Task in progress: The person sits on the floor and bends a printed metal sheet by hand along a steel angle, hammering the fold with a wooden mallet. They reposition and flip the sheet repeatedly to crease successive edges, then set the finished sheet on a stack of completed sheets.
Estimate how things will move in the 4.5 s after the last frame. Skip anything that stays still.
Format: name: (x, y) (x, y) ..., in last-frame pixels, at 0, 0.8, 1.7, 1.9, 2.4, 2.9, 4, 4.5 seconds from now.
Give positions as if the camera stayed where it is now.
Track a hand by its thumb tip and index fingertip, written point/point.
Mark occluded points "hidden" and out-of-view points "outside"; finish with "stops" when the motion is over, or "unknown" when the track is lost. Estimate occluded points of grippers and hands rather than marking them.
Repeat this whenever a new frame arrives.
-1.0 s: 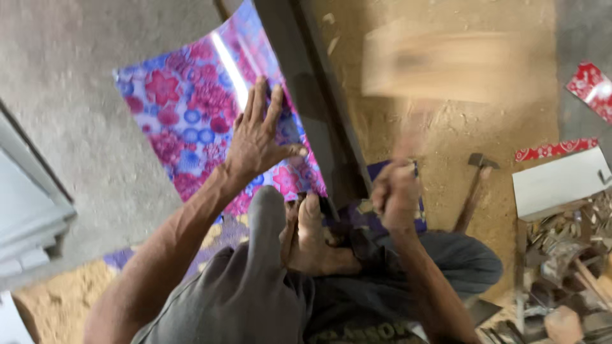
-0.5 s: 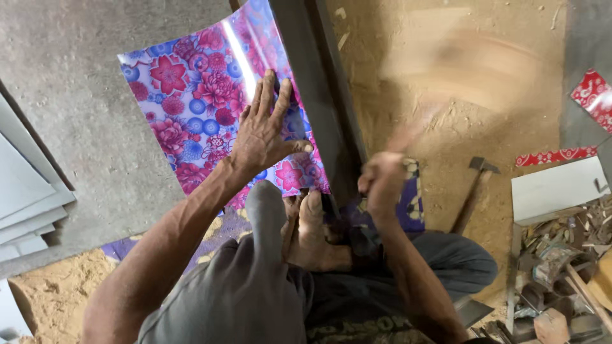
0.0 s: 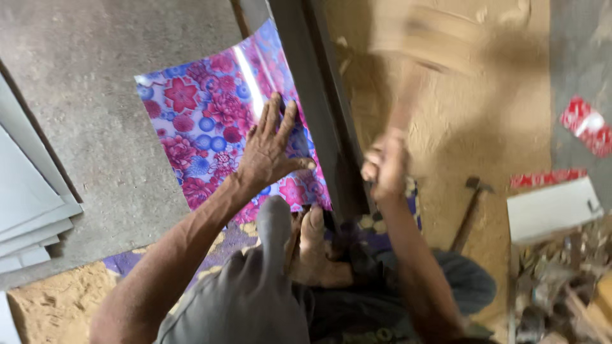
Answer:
pink and blue floral metal sheet: (229, 129) (234, 132) (236, 129) (236, 129) (237, 133) (237, 131) (222, 115) (228, 128)
wooden mallet: (419, 62) (567, 124) (380, 41) (462, 46) (357, 76) (351, 143) stops
left hand: (312, 172)/(291, 102) (297, 108)/(276, 39) (299, 107)/(275, 36) (300, 106)/(275, 39) (298, 109)/(275, 39) (318, 175)/(317, 161) (103, 85)/(116, 101) (147, 119)/(152, 125)
right hand: (393, 135)/(378, 145) (483, 165)/(444, 155) (369, 119)/(360, 135) (414, 124)/(386, 134) (367, 149)/(361, 171) (354, 219)/(364, 212) (329, 152)/(330, 147) (330, 192)/(332, 186)

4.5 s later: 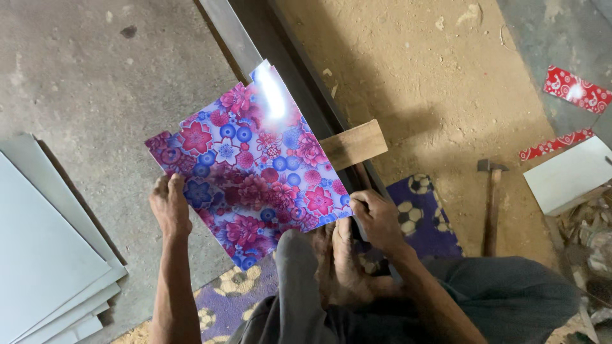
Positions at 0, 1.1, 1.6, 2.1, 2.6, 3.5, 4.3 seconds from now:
wooden mallet: (356, 156) (356, 159) (379, 178) (388, 202) (388, 199) (523, 305) (564, 287)
left hand: (178, 178)/(181, 182) (328, 186)/(330, 165) (327, 190)/(332, 167) (327, 190)/(330, 167) (327, 191)/(330, 166) (326, 190)/(330, 166) (328, 202)/(331, 172)
right hand: (353, 202)/(353, 197) (366, 206)/(369, 198) (395, 240)/(396, 245) (420, 255)/(414, 273) (416, 254)/(412, 270) (449, 295)/(446, 276) (472, 290)/(457, 281)

